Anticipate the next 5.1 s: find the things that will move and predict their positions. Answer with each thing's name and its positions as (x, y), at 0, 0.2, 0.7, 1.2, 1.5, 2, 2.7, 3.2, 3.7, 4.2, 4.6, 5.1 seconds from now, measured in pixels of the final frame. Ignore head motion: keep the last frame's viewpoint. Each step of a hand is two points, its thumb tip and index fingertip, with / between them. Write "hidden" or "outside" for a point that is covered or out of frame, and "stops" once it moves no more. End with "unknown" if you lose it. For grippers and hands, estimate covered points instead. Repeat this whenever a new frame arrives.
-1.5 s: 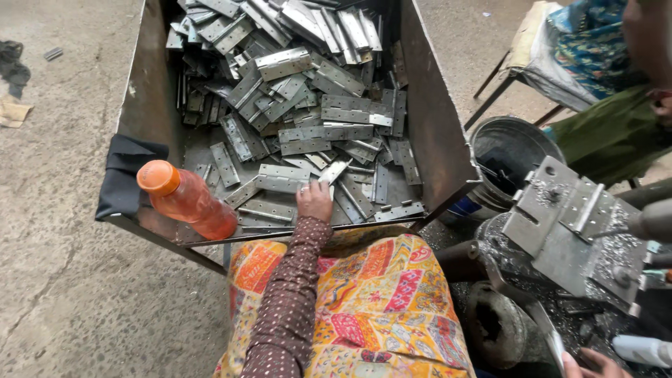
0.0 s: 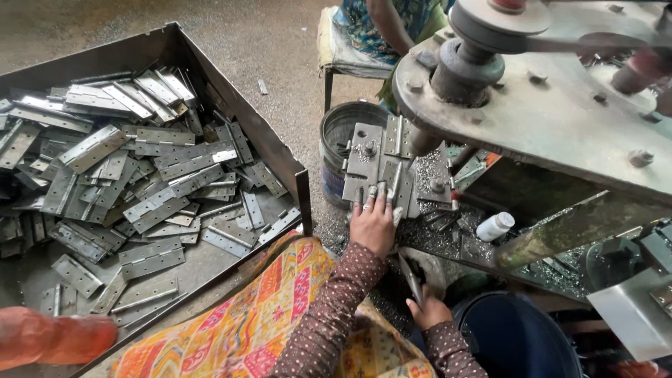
steel hinge: (392, 186) (390, 193) (392, 179) (396, 161) (394, 157) (392, 166) (404, 194) (396, 204) (398, 185) (392, 173) (396, 173) (395, 166)
metal drill press lever: (411, 279) (416, 275) (408, 283) (409, 275) (415, 269) (416, 267) (426, 278) (428, 279) (411, 280) (409, 276) (415, 268) (410, 278)
left hand: (386, 217)/(384, 204) (385, 215)/(383, 202) (384, 215)/(382, 200) (392, 200)/(390, 190) (387, 189)/(385, 180) (390, 203)/(388, 192) (417, 206)/(411, 200) (399, 227)/(389, 206) (393, 210)/(387, 191) (389, 197)/(386, 185) (390, 210)/(387, 199) (393, 204)/(390, 193)
right hand: (407, 305)/(420, 296) (412, 295)/(430, 282) (402, 304)/(420, 293) (403, 306)/(419, 299) (410, 296)/(432, 291) (421, 279)/(436, 275) (446, 266)/(461, 259) (437, 266)/(451, 258) (405, 305)/(423, 288) (406, 298)/(424, 289) (411, 293)/(433, 284) (406, 300)/(426, 289)

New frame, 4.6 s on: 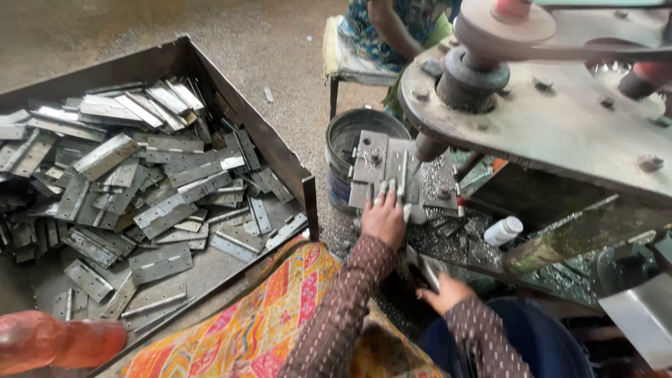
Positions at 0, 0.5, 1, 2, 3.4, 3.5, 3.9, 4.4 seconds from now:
steel hinge: (403, 175) (403, 169) (404, 151) stops
steel hinge: (161, 262) (161, 262) (161, 262) (150, 259) (395, 199) (407, 201) (414, 193) (412, 187)
metal drill press lever: (424, 271) (419, 280) (416, 278) (433, 254) (429, 272) (430, 274) (424, 271) (420, 279)
left hand: (398, 212)/(395, 201) (401, 206)/(398, 195) (397, 193)/(395, 189) (157, 273)/(153, 240) (386, 218)/(383, 198) (397, 224)/(394, 204) (405, 220)/(399, 205) (402, 216)/(398, 201)
right hand: (420, 295)/(442, 286) (415, 302)/(435, 292) (413, 304)/(433, 292) (446, 269)/(461, 260) (431, 280)/(442, 272) (429, 282)/(441, 273) (424, 296)/(442, 280) (418, 301)/(434, 292)

